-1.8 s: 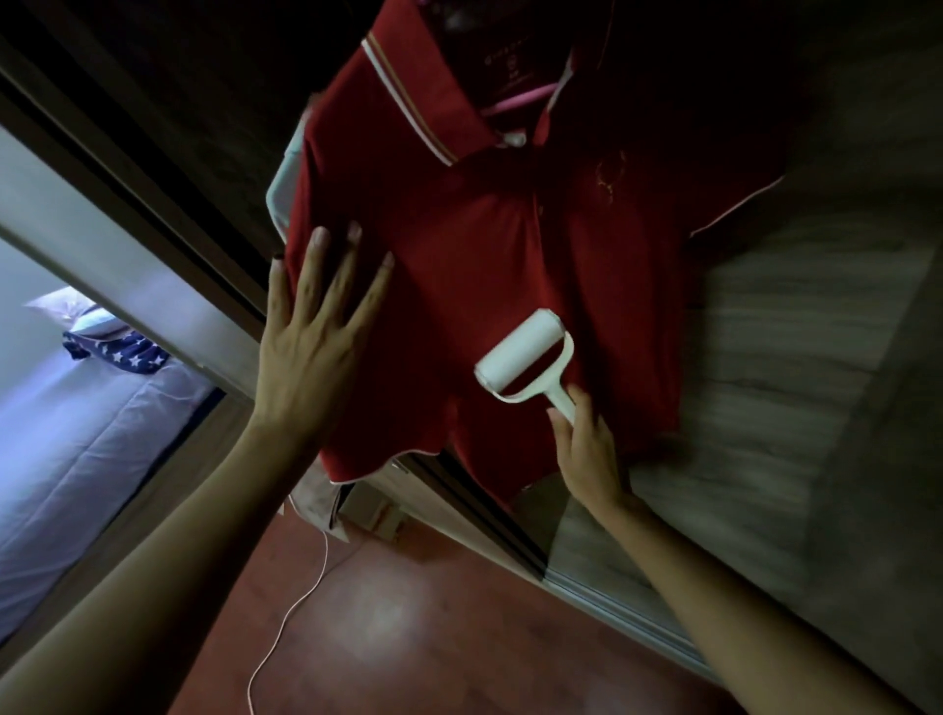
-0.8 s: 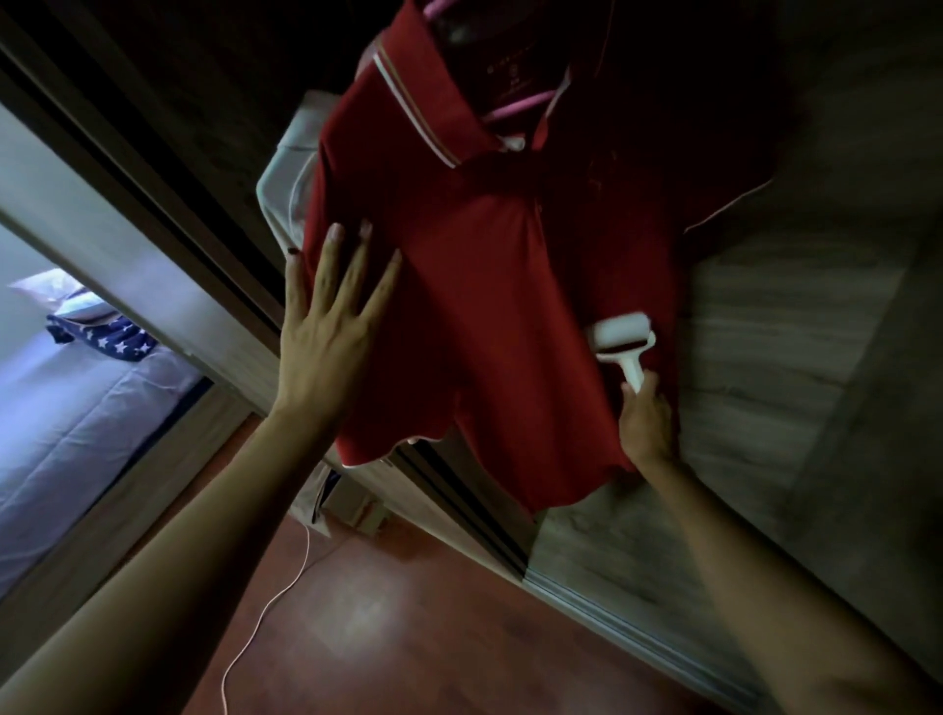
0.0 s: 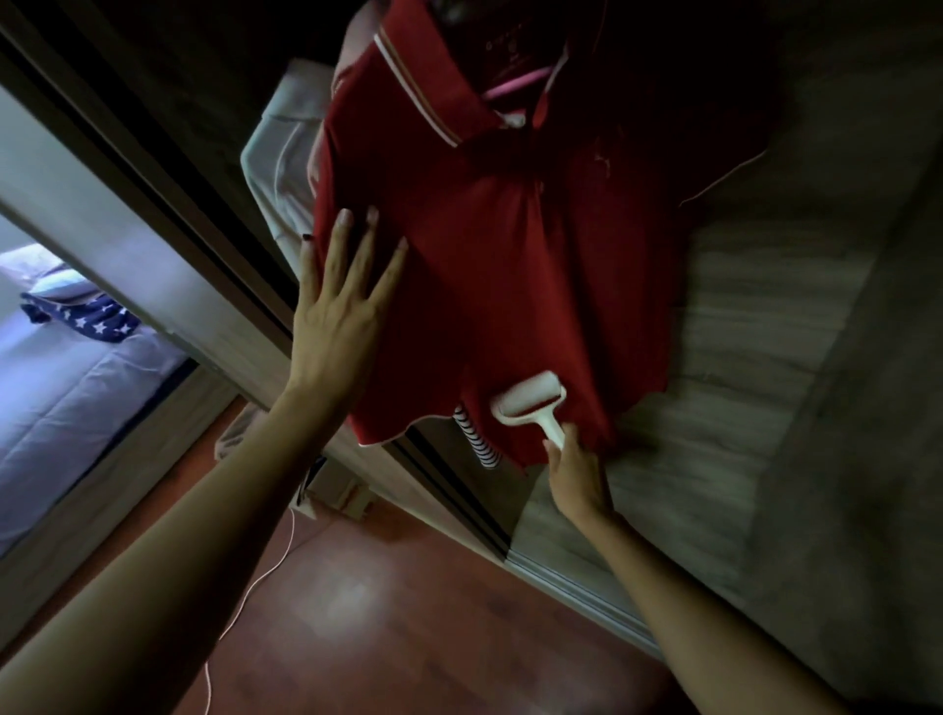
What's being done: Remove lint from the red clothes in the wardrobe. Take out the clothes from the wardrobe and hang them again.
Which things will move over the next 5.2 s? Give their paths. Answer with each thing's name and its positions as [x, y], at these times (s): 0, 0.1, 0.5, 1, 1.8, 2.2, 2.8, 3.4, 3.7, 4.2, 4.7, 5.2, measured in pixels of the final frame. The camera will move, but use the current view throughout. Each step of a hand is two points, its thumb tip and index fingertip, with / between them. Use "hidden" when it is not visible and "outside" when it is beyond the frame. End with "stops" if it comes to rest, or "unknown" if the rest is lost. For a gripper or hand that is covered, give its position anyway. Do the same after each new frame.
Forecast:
white lint roller: [530, 400] [540, 419] [567, 396] [600, 349] hidden hidden hidden hidden hidden hidden hidden hidden
red polo shirt with white trim: [516, 251] [521, 253] [533, 261] [511, 261] [474, 398] stops
left hand: [384, 324]/[399, 230] [388, 329]/[404, 235] [406, 319]/[428, 249] [466, 362]/[464, 289] unknown
right hand: [548, 441]/[558, 434] [560, 458]/[571, 456] [587, 448]/[597, 446] [620, 439]/[640, 427] unknown

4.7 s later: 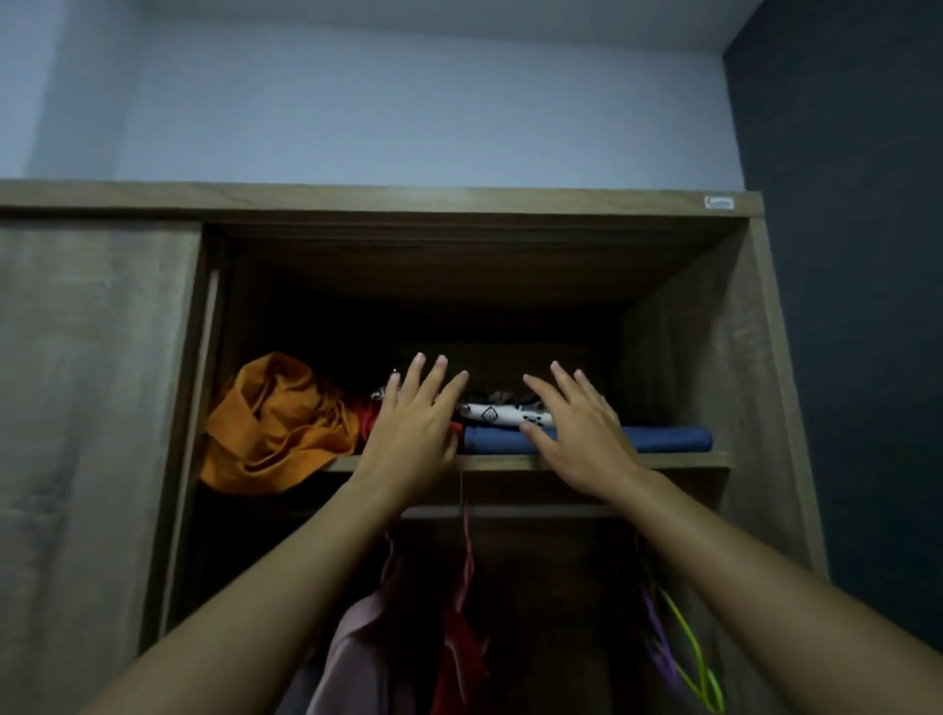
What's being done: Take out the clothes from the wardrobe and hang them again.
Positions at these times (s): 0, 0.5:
left hand: [456, 421]/[465, 358] [457, 397]/[459, 388]
right hand: [523, 419]/[529, 370] [539, 425]/[521, 400]

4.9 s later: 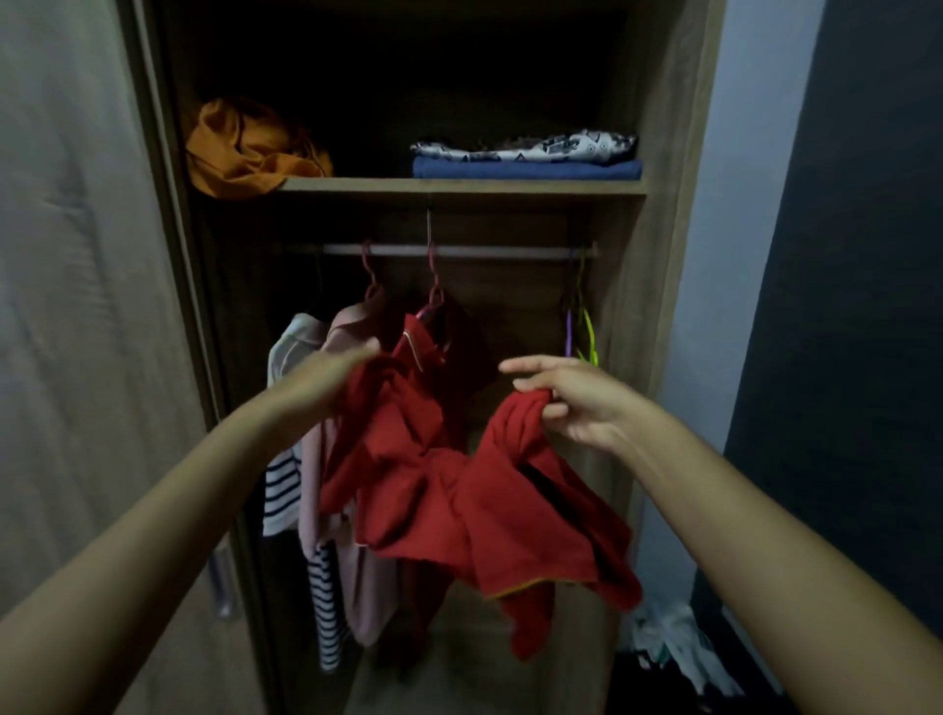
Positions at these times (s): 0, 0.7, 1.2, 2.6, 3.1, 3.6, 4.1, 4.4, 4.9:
red polo shirt with yellow trim: [471, 501] [399, 546] [307, 539] [411, 571] [424, 580] [440, 563] [368, 540] [347, 559] [390, 492]
left hand: [382, 343]/[369, 365] [320, 401]/[332, 413] [305, 330]/[330, 326] [374, 422]/[385, 427] [407, 516]/[389, 516] [389, 445]/[365, 469] [373, 352]/[369, 378] [314, 394]/[299, 399] [354, 331]/[354, 345]
right hand: [518, 390]/[499, 370] [465, 350]/[461, 336] [409, 476]/[415, 473] [454, 478]/[469, 423] [499, 384]/[514, 414] [528, 380]/[518, 385] [438, 474]/[427, 468] [482, 438]/[473, 426] [491, 396]/[490, 388]

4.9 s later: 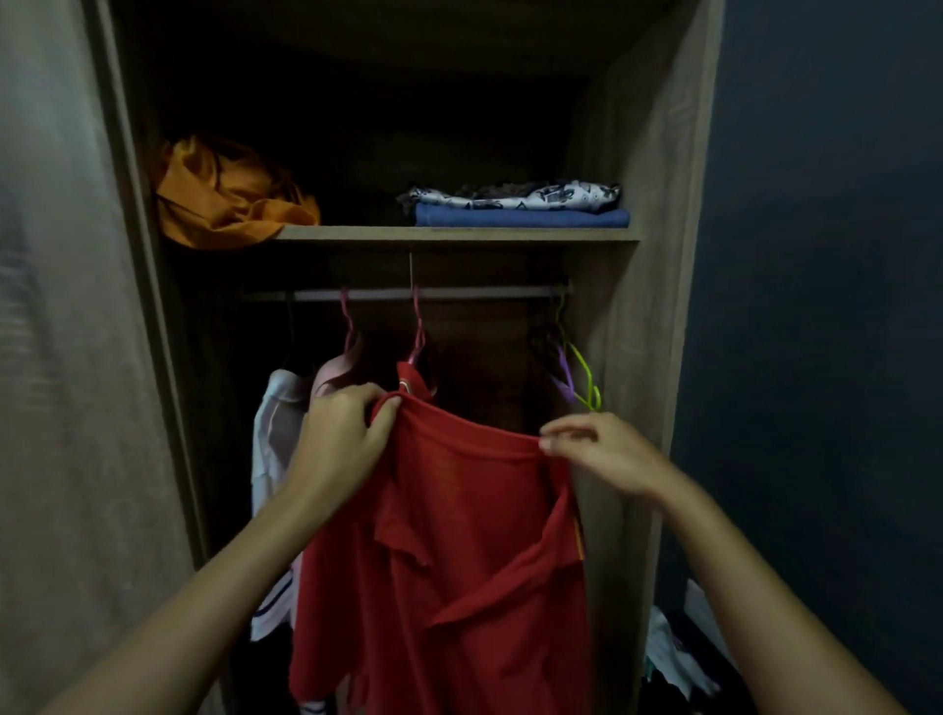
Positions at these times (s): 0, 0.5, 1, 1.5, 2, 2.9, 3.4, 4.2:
red polo shirt with yellow trim: [457, 568] [460, 463] [461, 426] [436, 443] [397, 485] [338, 702] [343, 705] [388, 713]
purple plastic hanger: [564, 373] [564, 373] [540, 354] [520, 338] [495, 380] [456, 529] [416, 445] [442, 496]
left hand: [396, 393]/[393, 408] [461, 350]/[454, 359] [441, 337]/[439, 343] [417, 333]/[413, 339] [380, 358]/[377, 361] [328, 471]/[315, 490] [340, 460]/[352, 465] [331, 446]/[332, 472]
right hand: [542, 447]/[535, 438] [533, 325]/[555, 337] [523, 332]/[515, 327] [492, 309]/[482, 310] [472, 365]/[459, 354] [470, 420]/[488, 465] [478, 446]/[460, 471] [437, 447]/[448, 475]

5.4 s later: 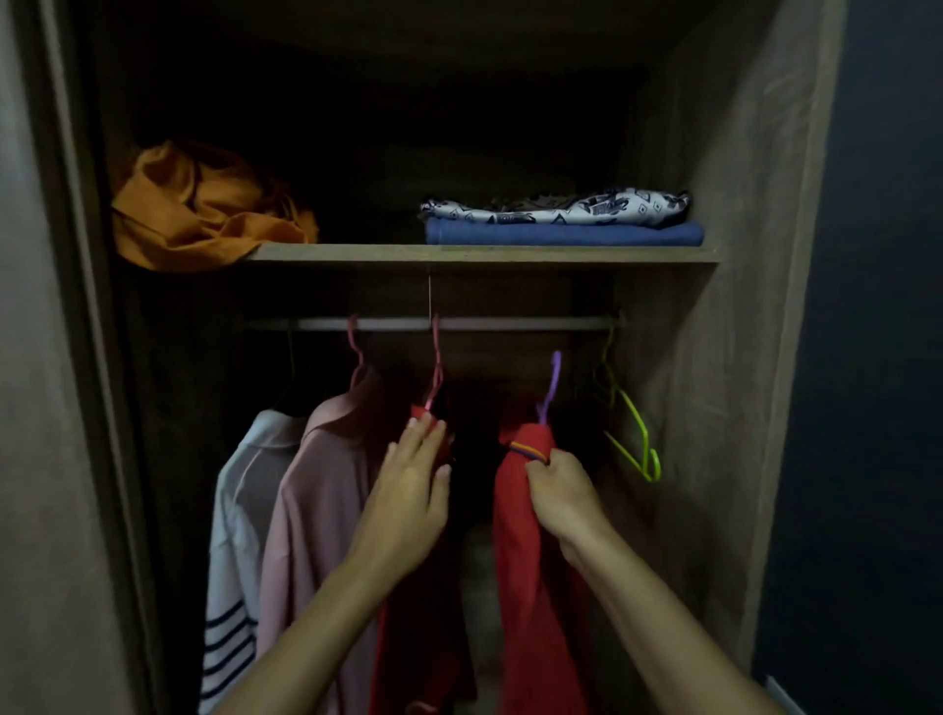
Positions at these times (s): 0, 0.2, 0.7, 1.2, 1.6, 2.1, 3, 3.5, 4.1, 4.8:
red polo shirt with white trim: [427, 619] [425, 592] [431, 571] [423, 600] [436, 442] stops
red polo shirt with yellow trim: [538, 590] [541, 545] [510, 515] [503, 547] stops
purple plastic hanger: [550, 398] [522, 350] [499, 330] stops
orange top: [203, 208] [203, 208] [203, 208] [203, 208] [203, 208] [229, 205] [228, 699] outside outside outside
left hand: [445, 461]/[443, 416] [425, 484]/[421, 405] [424, 490]/[427, 407] [421, 496]/[427, 413] [275, 291]/[275, 210] [245, 223]/[157, 131] [31, 499]/[48, 487] [121, 646]/[119, 550] outside [258, 564]/[300, 548]
right hand: [528, 460]/[517, 478] [517, 399]/[507, 407] [501, 395]/[501, 394] [496, 428]/[527, 374] [311, 224]/[318, 166] [242, 230]/[257, 186] [342, 522]/[344, 522] [311, 679]/[317, 686] [363, 476]/[344, 492] [305, 626]/[289, 526]

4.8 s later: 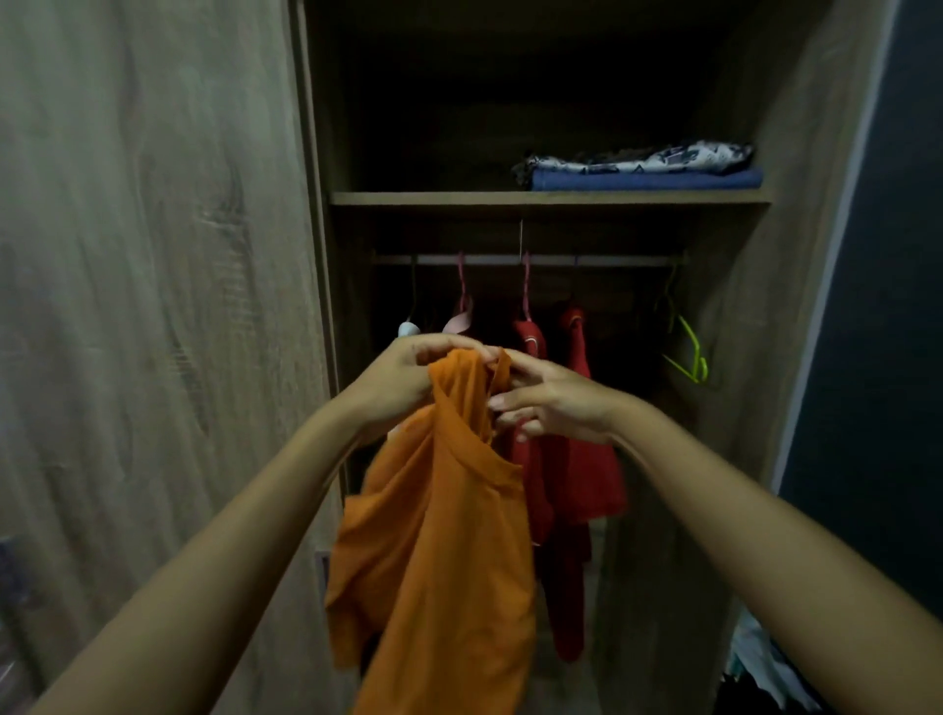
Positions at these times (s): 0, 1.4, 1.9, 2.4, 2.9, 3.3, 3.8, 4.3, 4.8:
orange top: [442, 538] [527, 480] [524, 422] [523, 409] [508, 404] [503, 425] [477, 490] [459, 527] [435, 567]
lime green hanger: [688, 348] [688, 348] [688, 348] [623, 325] [613, 308] [586, 305] [584, 290] [497, 376] [505, 344]
left hand: [472, 366]/[495, 358] [507, 319]/[514, 326] [535, 297]/[544, 303] [531, 294]/[535, 298] [508, 293]/[513, 298] [501, 298]/[504, 302] [481, 347]/[489, 357] [458, 362]/[467, 376] [456, 381]/[461, 393]
right hand: [487, 409]/[469, 363] [611, 388]/[612, 395] [626, 330]/[661, 310] [628, 306]/[622, 317] [612, 266]/[612, 277] [602, 272]/[610, 300] [624, 298]/[609, 313] [585, 368]/[558, 392] [594, 356]/[557, 383]

